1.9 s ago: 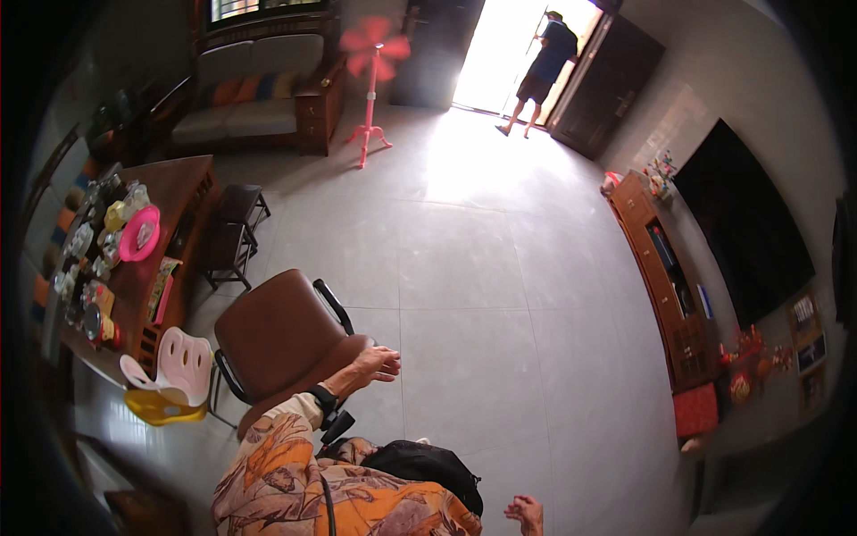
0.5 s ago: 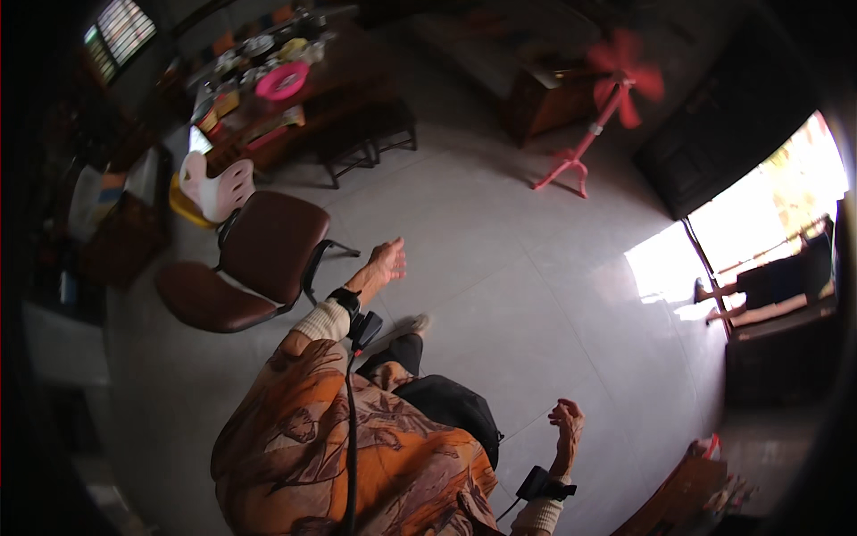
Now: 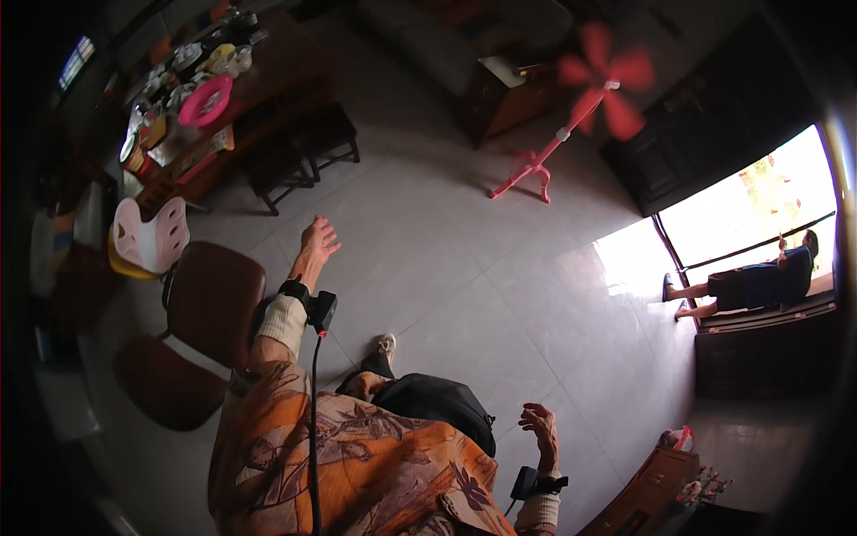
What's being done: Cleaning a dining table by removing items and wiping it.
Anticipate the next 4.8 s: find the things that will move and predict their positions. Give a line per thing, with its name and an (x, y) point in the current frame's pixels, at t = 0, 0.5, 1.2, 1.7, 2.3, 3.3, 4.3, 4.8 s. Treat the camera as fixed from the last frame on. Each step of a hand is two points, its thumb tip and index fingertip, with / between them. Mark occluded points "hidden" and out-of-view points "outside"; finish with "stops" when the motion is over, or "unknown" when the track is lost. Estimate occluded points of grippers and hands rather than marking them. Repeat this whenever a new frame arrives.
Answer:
left hand: (319, 215)/(325, 219) (381, 153)/(382, 163) (385, 148)/(388, 156) (400, 131)/(401, 140) (374, 104)/(378, 114) (296, 94)/(305, 99) (294, 75)/(302, 86) (217, 146)/(224, 151)
right hand: (526, 410)/(523, 406) (582, 325)/(578, 325) (580, 231)/(576, 232) (606, 238)/(600, 240) (553, 195)/(548, 197) (472, 87)/(468, 90) (446, 86)/(446, 91) (373, 102)/(374, 106)

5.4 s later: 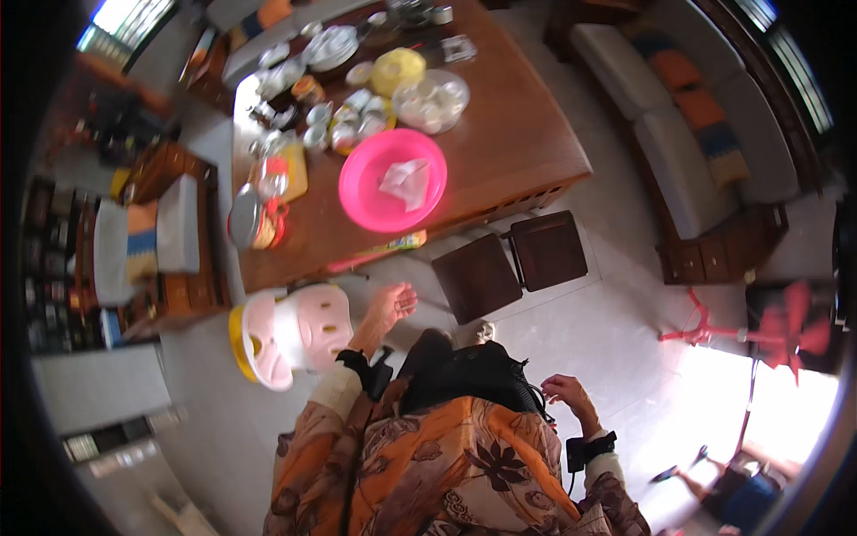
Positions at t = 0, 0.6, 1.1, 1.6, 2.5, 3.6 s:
left hand: (398, 284)/(405, 286) (397, 214)/(400, 221) (375, 264)/(374, 268) (407, 231)/(410, 237) (520, 328)/(516, 330) (660, 382)/(652, 382)
right hand: (546, 383)/(543, 384) (459, 363)/(456, 361) (409, 382)/(408, 382) (419, 390)/(416, 388) (512, 461)/(505, 459) (599, 494)/(592, 493)

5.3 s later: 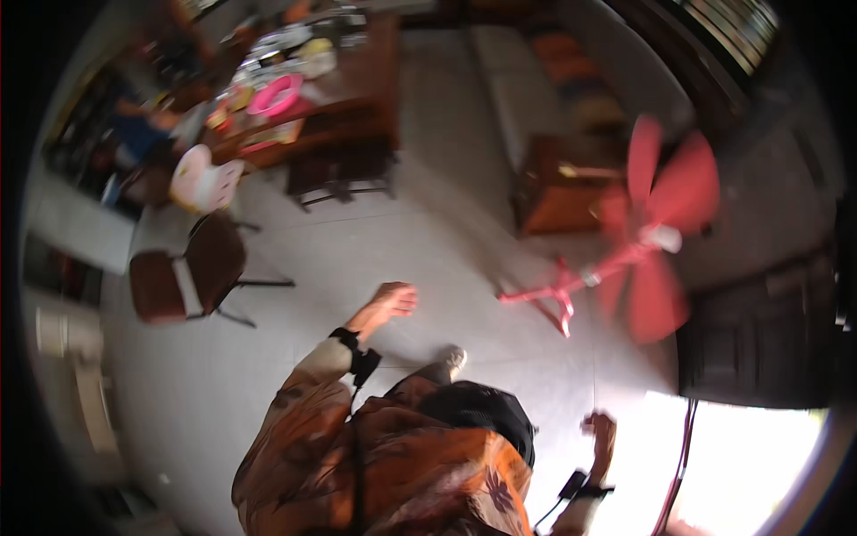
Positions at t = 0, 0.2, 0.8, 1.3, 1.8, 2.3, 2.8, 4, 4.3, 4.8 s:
pink standing fan: (627, 257) (627, 257) (621, 241) (624, 240) (621, 240) (620, 245) (619, 250) (615, 252) (614, 250) (602, 244)
left hand: (410, 287)/(412, 291) (412, 283)/(414, 287) (449, 260)/(445, 262) (457, 248)/(455, 251) (469, 246)/(467, 249) (473, 242)/(465, 246) (481, 244)/(472, 247) (499, 243)/(494, 247) (502, 245)/(498, 249) (480, 262)/(471, 264)
right hand: (599, 418)/(590, 419) (639, 369)/(630, 367) (629, 250)/(630, 230) (622, 241)/(624, 232) (618, 243)/(620, 238) (621, 241)/(623, 238) (616, 243)/(619, 240) (615, 248)/(617, 246) (613, 248)/(616, 241) (618, 265)/(630, 246)

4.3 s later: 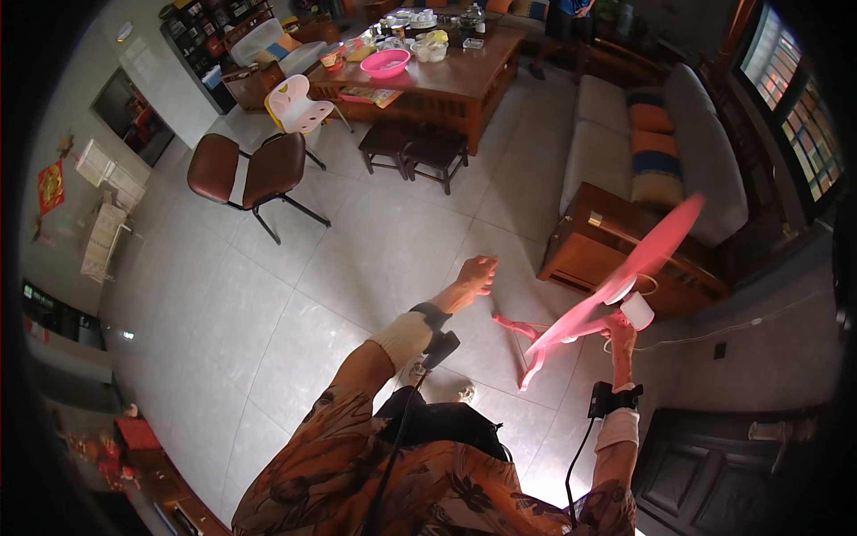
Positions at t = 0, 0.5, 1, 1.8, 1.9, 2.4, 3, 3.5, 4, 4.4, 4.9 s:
left hand: (496, 258)/(494, 263) (471, 265)/(467, 266) (445, 318)/(443, 323) (455, 344)/(452, 347) (439, 334)/(438, 339) (465, 373)/(460, 377) (576, 456)/(570, 456) (611, 496)/(604, 494) outside (563, 525)/(557, 522) (496, 472)/(492, 472)
right hand: (606, 318)/(612, 314) (602, 337)/(624, 326) (516, 472)/(523, 472) (563, 455)/(572, 450) (578, 426)/(589, 419) (560, 463)/(570, 457) outside outside outside outside outside

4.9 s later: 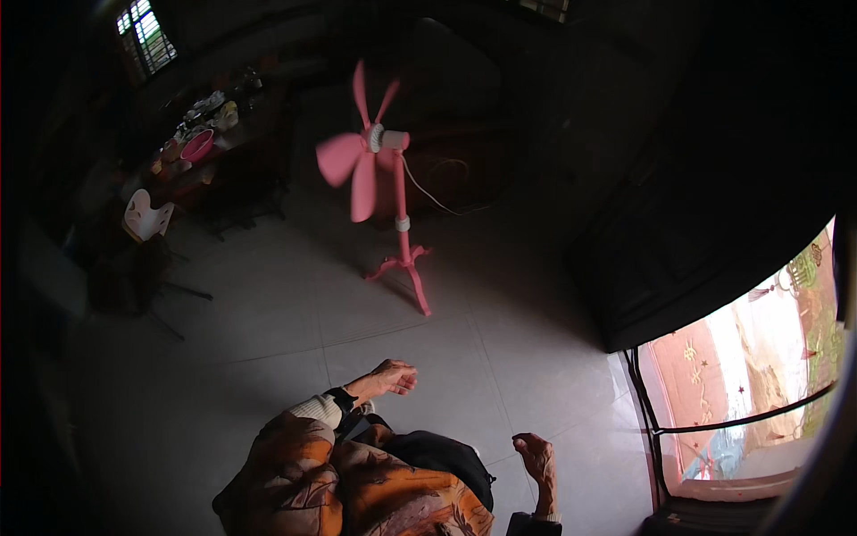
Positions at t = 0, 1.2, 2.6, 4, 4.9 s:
left hand: (413, 370)/(414, 375) (208, 382)/(216, 381) (201, 251)/(208, 254) (197, 213)/(209, 223) (235, 188)/(244, 198)
right hand: (514, 439)/(515, 439) (214, 278)/(216, 279) (301, 264)/(304, 269) (366, 167)/(371, 160) (407, 186)/(412, 183)

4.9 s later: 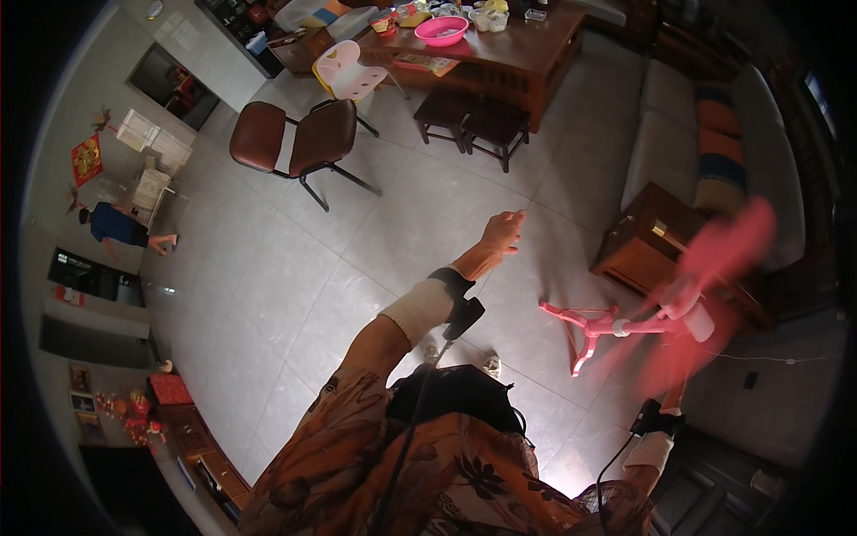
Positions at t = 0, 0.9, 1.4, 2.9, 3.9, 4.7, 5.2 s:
left hand: (524, 210)/(521, 218) (417, 178)/(424, 190) (414, 146)/(423, 156) (564, 6)/(567, 10) outside outside outside/(669, 0)
right hand: (661, 343)/(665, 338) (510, 339)/(511, 338) (516, 212)/(521, 213) (672, 23)/(671, 27) outside outside outside

